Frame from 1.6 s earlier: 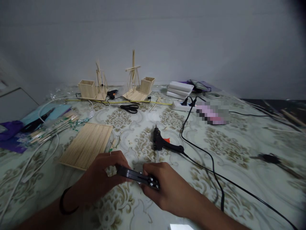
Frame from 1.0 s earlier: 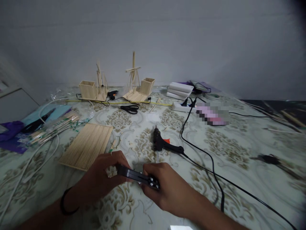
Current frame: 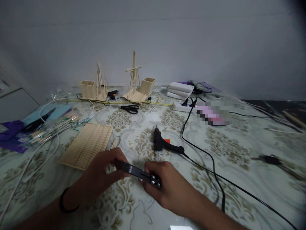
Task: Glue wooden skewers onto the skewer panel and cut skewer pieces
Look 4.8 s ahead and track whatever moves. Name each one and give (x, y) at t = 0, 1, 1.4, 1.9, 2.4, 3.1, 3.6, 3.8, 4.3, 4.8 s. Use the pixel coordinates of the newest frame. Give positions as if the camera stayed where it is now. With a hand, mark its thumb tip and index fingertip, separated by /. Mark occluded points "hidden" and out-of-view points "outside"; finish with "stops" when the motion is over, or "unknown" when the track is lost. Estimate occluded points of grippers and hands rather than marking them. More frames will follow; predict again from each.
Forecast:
grey and black pipe cutter: (146, 176) (149, 172) (149, 181) (149, 182) (147, 185) (146, 188) (145, 190) (144, 190) (145, 189) (145, 187)
short wooden skewer piece: hidden (127, 161) (123, 161) (122, 162) (126, 169) hidden hidden hidden hidden hidden
left hand: (128, 171)/(126, 170) (128, 163)/(122, 167) (128, 166)/(124, 166) (127, 166)/(122, 166) (132, 176)/(121, 173) (132, 175)/(125, 178) (135, 181)/(130, 180) (135, 182)/(132, 180) (135, 183)/(130, 180) (134, 175)/(130, 175)
right hand: (145, 184)/(149, 186) (139, 183)/(154, 184) (139, 192)/(150, 199) (139, 198)/(152, 206) (137, 199)/(150, 210) (135, 206)/(151, 212) (134, 205)/(152, 213) (134, 207)/(151, 212) (134, 205)/(152, 207) (134, 199)/(153, 206)

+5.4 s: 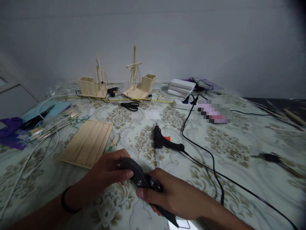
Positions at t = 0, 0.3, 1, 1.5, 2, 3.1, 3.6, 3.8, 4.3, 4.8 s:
right hand: (134, 194)/(150, 203) (133, 190)/(151, 202) (133, 188)/(144, 195) (132, 187)/(141, 195) (131, 189)/(144, 197) (130, 195)/(146, 209) (130, 193)/(146, 208) (131, 194)/(146, 208) (132, 193)/(146, 207) (132, 191)/(146, 207)

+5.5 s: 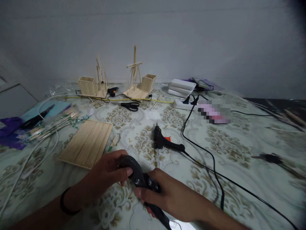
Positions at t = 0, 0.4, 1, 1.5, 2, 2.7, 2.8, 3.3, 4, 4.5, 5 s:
grey and black pipe cutter: (142, 184) (142, 184) (143, 184) (142, 183) (145, 180) (167, 154) (168, 154) (170, 152) (142, 181) (141, 184) (140, 184)
left hand: (135, 170)/(129, 170) (135, 172)/(129, 173) (136, 171)/(129, 172) (134, 171)/(129, 173) (135, 169)/(132, 170) (130, 160)/(127, 168) (130, 160)/(127, 169) (128, 161)/(127, 170) (132, 163)/(133, 165) (133, 166)/(129, 172) (131, 164)/(127, 173)
right hand: (131, 195)/(146, 207) (131, 193)/(147, 205) (131, 191)/(145, 204) (131, 189)/(145, 203) (132, 182)/(144, 195) (152, 149)/(161, 166) (153, 148)/(161, 166) (154, 149)/(158, 163) (133, 188)/(134, 200) (131, 189)/(136, 207) (130, 189)/(136, 207)

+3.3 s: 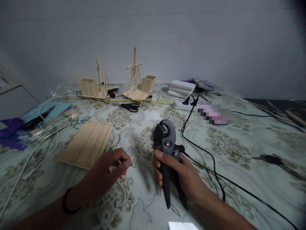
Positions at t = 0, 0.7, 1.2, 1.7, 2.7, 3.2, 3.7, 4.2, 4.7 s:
grey and black pipe cutter: (169, 153) (142, 181) (141, 185) (140, 185) (140, 181) (140, 181) (140, 184) stops
left hand: (128, 162)/(127, 171) (132, 164)/(133, 165) (133, 167)/(129, 173) (131, 165)/(127, 174) (131, 167)/(129, 170) (130, 167)/(125, 171) (130, 169)/(123, 173) stops
right hand: (154, 150)/(158, 164) (133, 189)/(134, 200) (131, 190)/(136, 208) (130, 190)/(136, 208) (131, 186)/(136, 202) (131, 188)/(137, 203) (130, 191)/(136, 205) stops

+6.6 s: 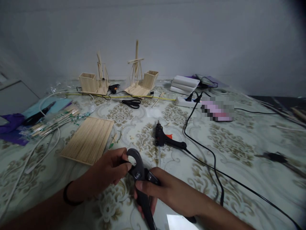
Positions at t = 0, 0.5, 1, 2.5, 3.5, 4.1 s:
left hand: (133, 164)/(124, 168) (132, 165)/(127, 168) (122, 153)/(122, 157) (135, 164)/(127, 167) (128, 151)/(123, 159) (134, 159)/(131, 163)

